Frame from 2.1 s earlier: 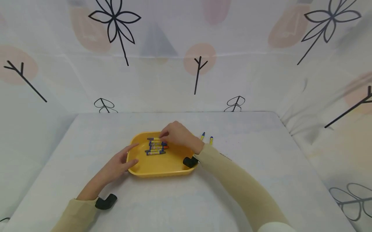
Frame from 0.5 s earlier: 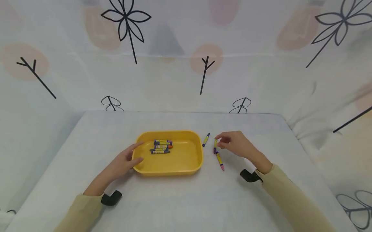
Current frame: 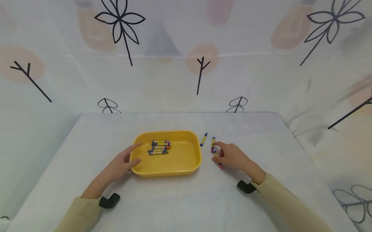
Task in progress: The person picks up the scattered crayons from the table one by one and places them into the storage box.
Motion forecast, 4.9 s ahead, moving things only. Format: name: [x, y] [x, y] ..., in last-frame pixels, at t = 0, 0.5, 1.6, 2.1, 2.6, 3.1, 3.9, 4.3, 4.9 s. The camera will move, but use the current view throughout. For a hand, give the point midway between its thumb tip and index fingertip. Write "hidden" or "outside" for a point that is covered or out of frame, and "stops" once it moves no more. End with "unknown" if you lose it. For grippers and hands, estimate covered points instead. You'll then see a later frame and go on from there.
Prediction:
pink crayon with yellow wrapper: [218, 160] [219, 158] [182, 134] [162, 136] [161, 141] [161, 146] stops
right hand: [219, 153] [220, 153] [190, 135] [167, 136] [167, 141] [167, 142] [180, 130] [210, 133] [220, 144]

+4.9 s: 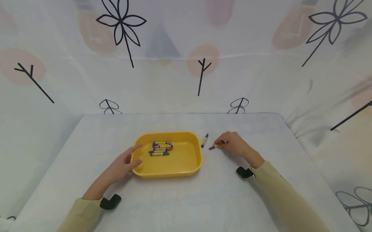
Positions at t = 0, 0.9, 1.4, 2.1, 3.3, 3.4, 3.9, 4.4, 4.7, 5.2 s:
purple crayon with yellow wrapper: [218, 145] [209, 137] [187, 132] [160, 139] [162, 149] stops
right hand: [222, 146] [214, 139] [191, 134] [164, 140] [168, 144] [171, 143] [202, 132] [211, 140] stops

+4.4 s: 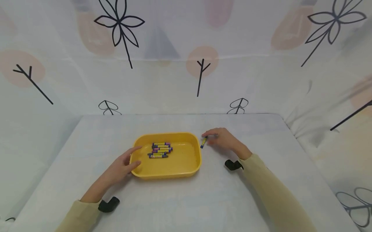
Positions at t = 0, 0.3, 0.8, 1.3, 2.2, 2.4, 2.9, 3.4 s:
blue crayon with yellow wrapper: [204, 142] [206, 142] [207, 140] [205, 133] [164, 136] [162, 138] [161, 146] [160, 145]
right hand: [210, 141] [209, 143] [210, 142] [208, 134] [167, 137] [165, 140] [165, 146] [166, 148]

